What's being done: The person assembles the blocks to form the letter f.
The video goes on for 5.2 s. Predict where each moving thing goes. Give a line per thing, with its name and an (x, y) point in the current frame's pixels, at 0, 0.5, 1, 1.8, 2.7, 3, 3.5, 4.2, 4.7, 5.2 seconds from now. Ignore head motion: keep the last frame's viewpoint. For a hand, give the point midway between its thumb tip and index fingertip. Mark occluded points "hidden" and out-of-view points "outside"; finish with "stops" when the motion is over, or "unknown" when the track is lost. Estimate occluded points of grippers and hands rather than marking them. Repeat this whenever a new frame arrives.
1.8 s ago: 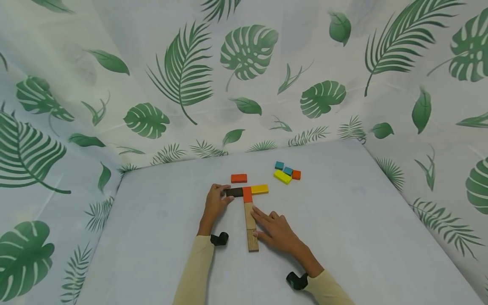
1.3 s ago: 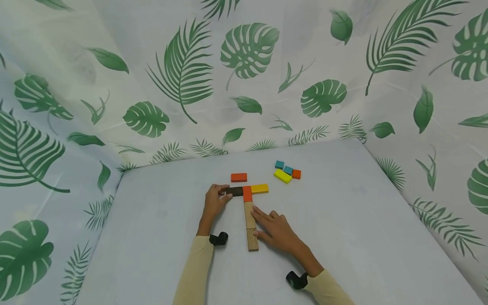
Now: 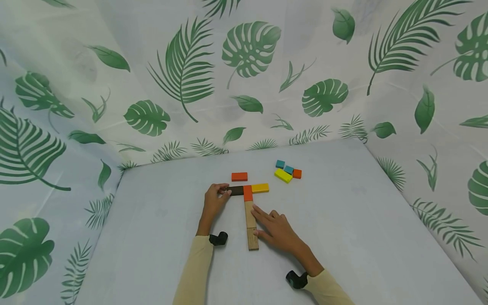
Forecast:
lemon yellow rectangular block: (284, 175) (284, 175) (284, 175) (284, 175) (284, 175) (284, 175) (284, 175) (282, 175) (276, 177) (272, 168)
left hand: (238, 188) (238, 188) (238, 188) (238, 188) (250, 198) (252, 201) stops
right hand: (261, 221) (261, 221) (260, 221) (260, 221) (260, 221) (260, 221) (262, 219) (290, 176) (283, 175) (277, 168)

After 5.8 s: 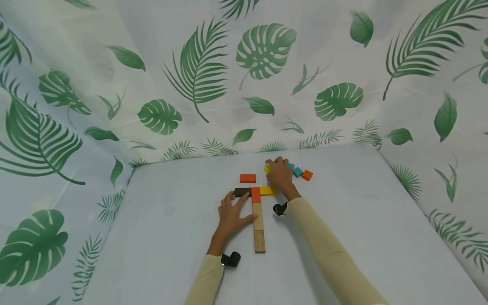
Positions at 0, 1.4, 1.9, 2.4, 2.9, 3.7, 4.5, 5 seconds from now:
lemon yellow rectangular block: (268, 169) (279, 170) stops
right hand: (273, 168) (264, 175) (263, 177) stops

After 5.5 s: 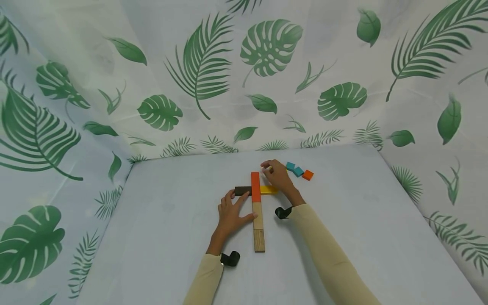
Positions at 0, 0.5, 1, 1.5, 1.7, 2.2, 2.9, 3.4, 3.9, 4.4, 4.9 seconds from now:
lemon yellow rectangular block: (276, 169) (272, 169) (276, 170) (275, 176) (275, 175) (273, 169) (263, 164) stops
right hand: (270, 168) (280, 168) (283, 167) (281, 171) (281, 170) (277, 166) (270, 162) stops

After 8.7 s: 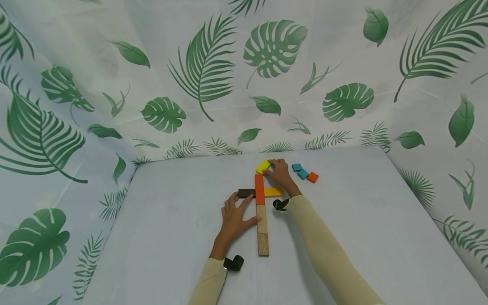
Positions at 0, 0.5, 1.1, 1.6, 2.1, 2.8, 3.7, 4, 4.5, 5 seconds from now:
small teal square block: (297, 167) (297, 167) (297, 167) (293, 167) (289, 167) (279, 169) (277, 164) stops
right hand: (274, 166) (274, 165) (275, 164) (291, 161) (296, 166) (286, 169) (286, 163) stops

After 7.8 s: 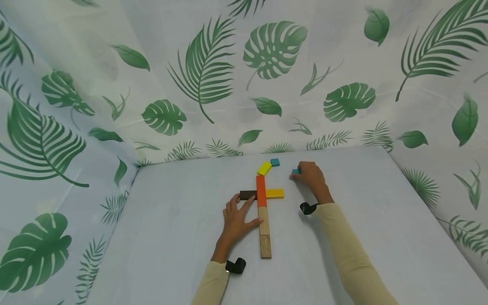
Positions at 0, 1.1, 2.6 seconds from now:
small teal square block: (295, 172) (288, 167) (285, 162)
right hand: (303, 175) (296, 167) (295, 163)

